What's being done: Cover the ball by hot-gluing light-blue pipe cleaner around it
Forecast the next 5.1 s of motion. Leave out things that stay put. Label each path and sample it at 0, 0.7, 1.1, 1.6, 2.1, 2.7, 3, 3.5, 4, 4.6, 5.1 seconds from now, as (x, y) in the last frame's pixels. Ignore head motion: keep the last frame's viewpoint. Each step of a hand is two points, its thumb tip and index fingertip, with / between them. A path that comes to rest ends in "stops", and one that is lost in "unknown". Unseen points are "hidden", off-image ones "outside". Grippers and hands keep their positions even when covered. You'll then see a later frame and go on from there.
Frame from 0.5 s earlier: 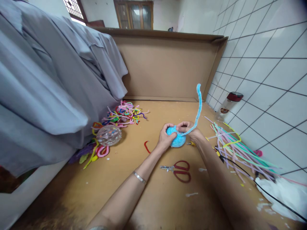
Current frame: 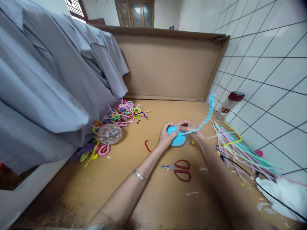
yellow hot glue gun: (194, 143) (197, 142) (202, 142) (198, 119) (192, 117) stops
right hand: (175, 129)/(178, 127) (198, 134)/(200, 134) (203, 146)/(209, 145) (199, 125)/(204, 122) (194, 122)/(198, 117) (194, 122)/(197, 118) (193, 123)/(196, 118) (194, 122)/(197, 118) (194, 123)/(196, 120) stops

